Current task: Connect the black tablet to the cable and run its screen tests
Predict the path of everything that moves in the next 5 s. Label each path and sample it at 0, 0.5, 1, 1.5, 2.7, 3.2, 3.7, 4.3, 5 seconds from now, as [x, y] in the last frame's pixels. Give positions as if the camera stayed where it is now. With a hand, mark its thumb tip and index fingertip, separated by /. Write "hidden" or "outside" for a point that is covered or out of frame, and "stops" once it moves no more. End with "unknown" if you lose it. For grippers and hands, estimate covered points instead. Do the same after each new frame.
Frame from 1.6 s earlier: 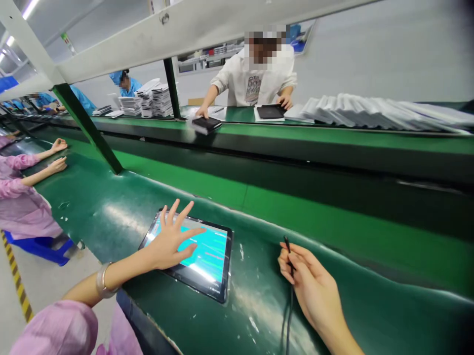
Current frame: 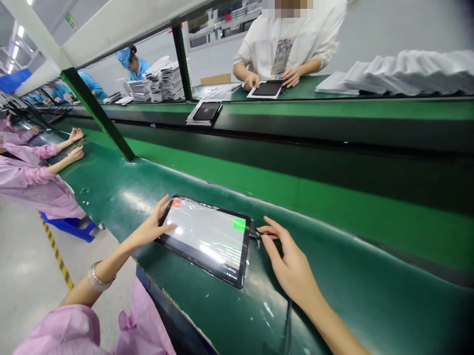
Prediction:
black tablet: [205, 238] [207, 239] [208, 241] [207, 241] [211, 241] [212, 232] [213, 242] [200, 251] [199, 256]
black cable: [280, 264] [274, 253] [276, 254] [279, 260] [276, 253] [275, 251] [274, 250] [277, 336] [274, 328]
left hand: [175, 227]/[167, 195] [171, 217]/[170, 201] [181, 254]/[190, 243] [188, 263]/[198, 243] [180, 246]/[188, 233] [136, 208]/[145, 201] [148, 214]/[158, 210] [150, 225]/[155, 215] [148, 216]/[155, 208]
right hand: [265, 235]/[263, 220] [253, 242]/[251, 235] [257, 242]/[256, 239] [259, 245]/[257, 241] [260, 246]/[257, 240] unknown

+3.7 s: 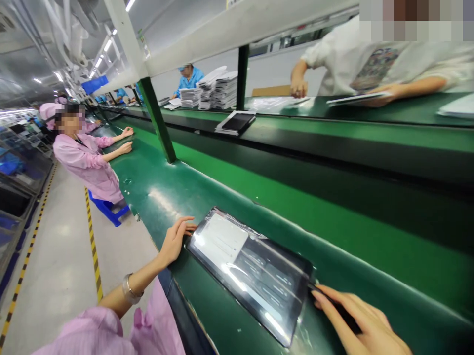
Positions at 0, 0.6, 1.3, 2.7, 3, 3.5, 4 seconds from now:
black tablet: [250, 272] [234, 277] [235, 284] [238, 276] stops
black cable: [345, 316] outside outside outside outside outside outside
left hand: [183, 219]/[191, 217] [184, 231]/[188, 221] [184, 222]/[189, 215] [234, 310]/[248, 295] [229, 289]/[238, 270] [246, 276]/[255, 254] [218, 251]/[225, 241]
right hand: [318, 299]/[312, 298] [294, 331]/outside [298, 324]/outside [315, 320]/[305, 311] stops

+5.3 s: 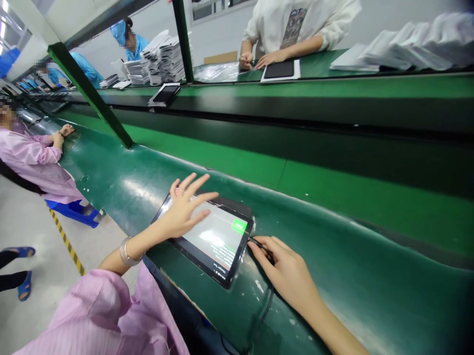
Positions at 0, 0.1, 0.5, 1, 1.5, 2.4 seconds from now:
black tablet: [206, 235] [205, 233] [202, 231] [202, 234] [206, 237] [198, 217]
black cable: [268, 290] [269, 290] [270, 287] [270, 285] [279, 287] [330, 299]
left hand: [208, 209]/[214, 195] [185, 193]/[188, 180] [165, 188]/[168, 188] [170, 224]/[177, 194] [169, 193]/[176, 193] [158, 190]/[164, 186]
right hand: [252, 244]/[249, 244] [251, 243]/[250, 245] [250, 241]/[249, 250] [252, 241]/[253, 254] [253, 243]/[254, 258] [321, 242]/[305, 250]

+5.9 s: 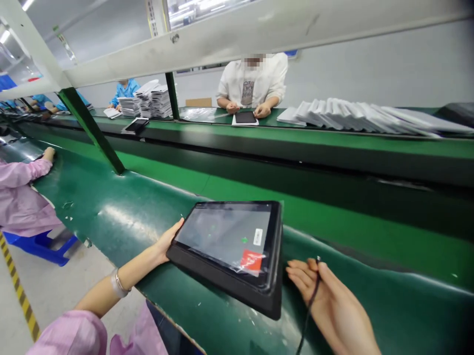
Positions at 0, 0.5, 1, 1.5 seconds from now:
black tablet: [228, 248] [215, 237] [208, 236] [200, 236]
black cable: [310, 304] [306, 296] [305, 298] [304, 294]
left hand: [183, 220]/[194, 230] [172, 211]/[183, 220] unknown
right hand: [311, 263]/[307, 265] [303, 261]/[300, 259] [300, 263]/[299, 263] [297, 264]/[296, 263]

